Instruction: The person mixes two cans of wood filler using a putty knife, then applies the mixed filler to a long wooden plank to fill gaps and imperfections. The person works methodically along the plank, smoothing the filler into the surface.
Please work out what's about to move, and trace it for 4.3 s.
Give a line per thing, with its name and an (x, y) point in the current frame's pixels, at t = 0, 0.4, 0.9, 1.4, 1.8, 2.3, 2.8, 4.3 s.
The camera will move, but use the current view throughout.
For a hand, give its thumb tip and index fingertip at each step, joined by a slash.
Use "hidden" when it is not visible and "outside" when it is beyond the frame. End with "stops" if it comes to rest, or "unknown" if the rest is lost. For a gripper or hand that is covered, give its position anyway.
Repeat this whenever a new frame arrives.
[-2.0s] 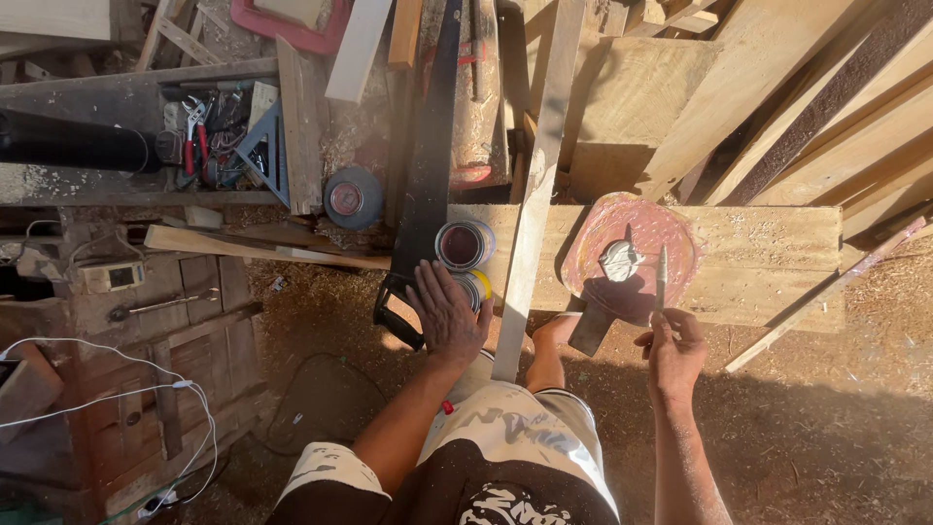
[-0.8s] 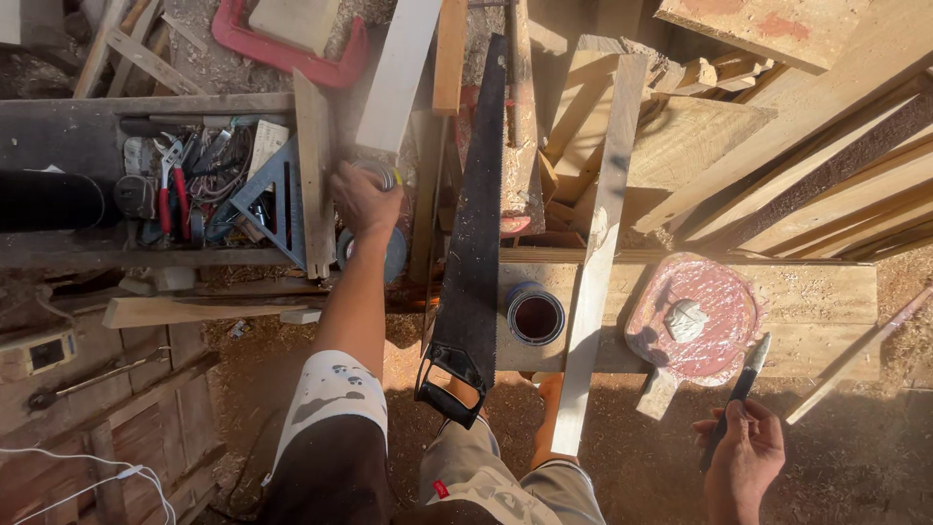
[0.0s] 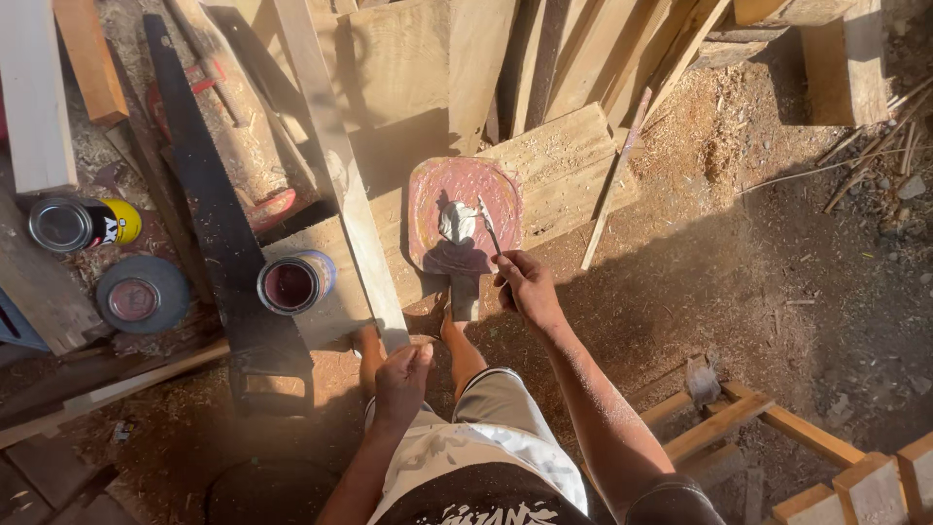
black-handled knife: (494, 241) (514, 256) (491, 265) (481, 267) (472, 262) (466, 265) (466, 264) (481, 270)
thin wooden mixing stick: (617, 178) (617, 178) (617, 178) (636, 168) (614, 195) (574, 275) (554, 270) (574, 257)
left hand: (421, 348)/(425, 357) (492, 302)/(506, 302) (496, 270)/(503, 276) (480, 280)/(489, 281) (471, 276)/(481, 275) (464, 279)/(471, 272) (465, 279)/(474, 276) (473, 300)/(485, 288)
right hand: (504, 259)/(493, 262) (529, 267)/(522, 263) (558, 264)/(562, 258) (603, 214)/(623, 212) (620, 254)/(620, 241) (587, 288)/(575, 266) (575, 286)/(560, 276) (569, 261)/(560, 250)

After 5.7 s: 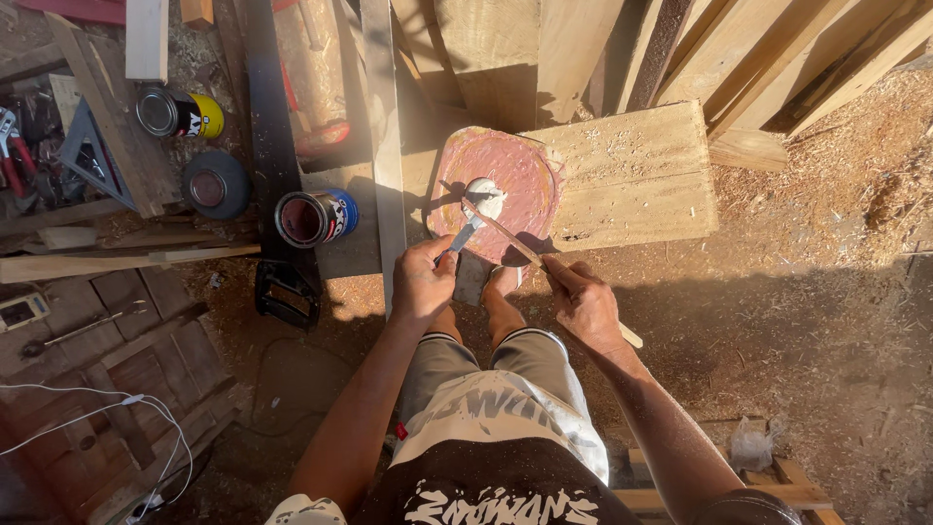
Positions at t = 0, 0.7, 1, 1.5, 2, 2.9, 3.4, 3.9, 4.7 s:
black-handled knife: (459, 241) (444, 240) (442, 235) (454, 256) (470, 262) (375, 286) (343, 285) (363, 310) (352, 266)
thin wooden mixing stick: (551, 273) (556, 262) (586, 232) (570, 178) stops
long narrow wooden plank: (386, 157) (386, 157) (386, 157) (386, 157) (386, 157) (337, 215) (330, 194) (320, 196) (320, 204)
left hand: (452, 254)/(451, 235) (433, 265)/(431, 249) (436, 261)/(435, 251) (451, 278)/(454, 277) (466, 289)/(472, 276) (367, 327)/(368, 320) (356, 330)/(344, 314) (353, 330)/(344, 318) (348, 329)/(343, 314)
right hand: (551, 278)/(546, 257) (562, 265)/(556, 250) (583, 233)/(579, 225) (561, 241)/(560, 234) (473, 291)/(474, 263) (392, 315)/(382, 290) (374, 318)/(345, 289) (391, 338)/(367, 312) (371, 293)/(362, 266)

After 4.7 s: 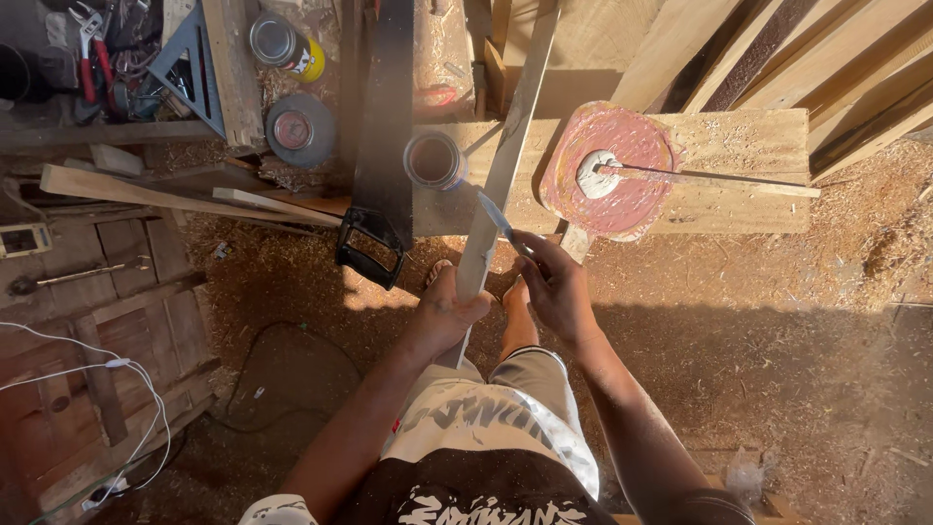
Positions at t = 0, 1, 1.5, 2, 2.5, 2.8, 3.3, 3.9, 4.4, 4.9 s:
blue can of red filler: (434, 159) (434, 159) (434, 159) (434, 159) (434, 159) (434, 159) (434, 159) (431, 177) (441, 262) (466, 266)
black-handled knife: (509, 233) (521, 244) (551, 268) (523, 250) (571, 309) (568, 301) (574, 287) (647, 261) (678, 170) (673, 181)
long narrow wooden plank: (504, 163) (496, 163) (492, 165) (493, 162) (480, 139) (503, 120) (518, 92) stops
left hand: (486, 298)/(470, 285) (483, 299)/(459, 281) (480, 298)/(461, 280) (479, 295)/(460, 275) (462, 282)/(441, 260) (469, 286)/(446, 257) (447, 247)/(411, 216) (451, 197)/(409, 142) (474, 284)/(422, 234) (500, 290)/(447, 238)
right hand: (524, 263)/(520, 234) (534, 262)/(528, 263) (562, 286)/(555, 273) (532, 264)/(528, 257) (585, 307)/(564, 313) (580, 297)/(560, 305) (579, 297)/(567, 295) (682, 279)/(680, 271) (687, 191)/(689, 176) (690, 191)/(688, 185)

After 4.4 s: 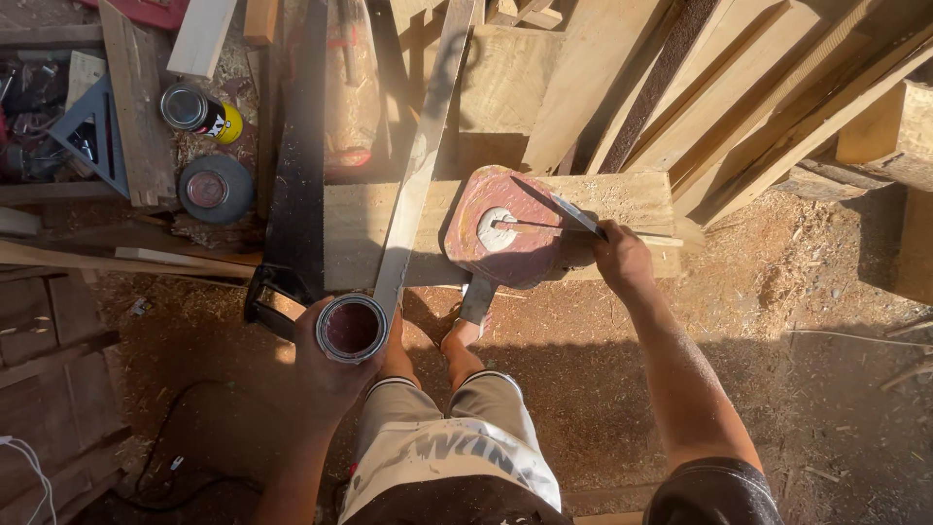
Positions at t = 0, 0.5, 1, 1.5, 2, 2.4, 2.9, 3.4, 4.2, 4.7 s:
blue can of red filler: (351, 328) (381, 331) (434, 289) (416, 293) (419, 321) (461, 323) (550, 299) hidden hidden hidden
black-handled knife: (586, 222) (584, 231) (618, 227) (459, 279) (467, 289) (492, 285) (533, 280) (681, 219) hidden hidden
left hand: (384, 348)/(329, 303) (408, 352)/(354, 306) (442, 315)/(409, 253) (448, 312)/(407, 239) (462, 305)/(409, 251) (488, 301)/(450, 258) (520, 261)/(544, 270) unknown
right hand: (596, 240)/(596, 226) (599, 239)/(598, 233) (633, 249)/(634, 242) (493, 336)/(490, 295) (503, 342)/(500, 302) (521, 337)/(520, 328) (557, 315)/(540, 282) (704, 314)/(623, 247) unknown

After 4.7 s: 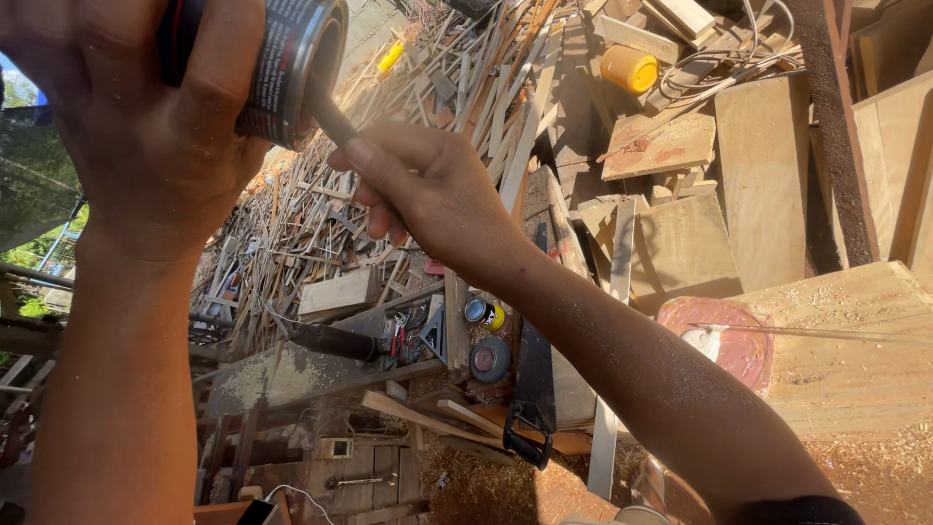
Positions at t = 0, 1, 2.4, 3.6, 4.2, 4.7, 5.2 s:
blue can of red filler: (262, 61) (261, 156) (563, 282) (614, 383) (526, 424) (510, 401) (513, 398)
black-handled knife: (338, 125) (316, 166) (609, 272) (676, 410) (707, 413) (681, 406) (679, 399)
left hand: (262, 98)/(254, 32) (286, 192)/(234, 118) (558, 315)/(529, 248) (612, 409)/(584, 348) (540, 431)/(512, 390) (527, 401)/(494, 378) (530, 401)/(498, 379)
right hand: (354, 153)/(344, 177) (325, 192)/(348, 206) (636, 273)/(649, 301) (693, 413)/(710, 473) (708, 409)/(710, 458) (682, 416)/(693, 415) (690, 413)/(698, 419)

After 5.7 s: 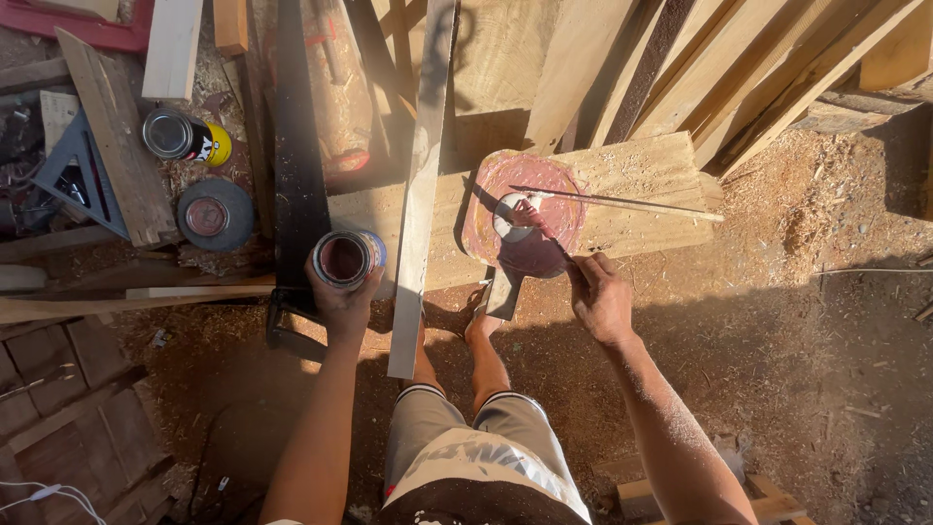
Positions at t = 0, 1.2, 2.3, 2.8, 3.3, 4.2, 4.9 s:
blue can of red filler: (347, 257) (349, 249) (356, 261) (368, 245) stops
black-handled knife: (563, 252) (546, 250) (548, 243) (552, 232) (549, 237) (532, 240) (531, 243)
round metal can lid: (206, 217) (206, 217) (206, 217) (206, 217) (206, 217) (213, 197) (345, 234)
left hand: (381, 266)/(328, 238) (382, 262)/(332, 236) (384, 267)/(334, 235) (392, 263)/(339, 222) (256, 240)/(231, 208) (232, 214)/(203, 172) (358, 265)/(334, 226)
right hand: (570, 264)/(571, 258) (548, 261)/(549, 252) (563, 261)/(558, 268) (564, 266)/(554, 267) (548, 267)/(542, 271) (535, 267)/(530, 273) (534, 274)/(528, 279)

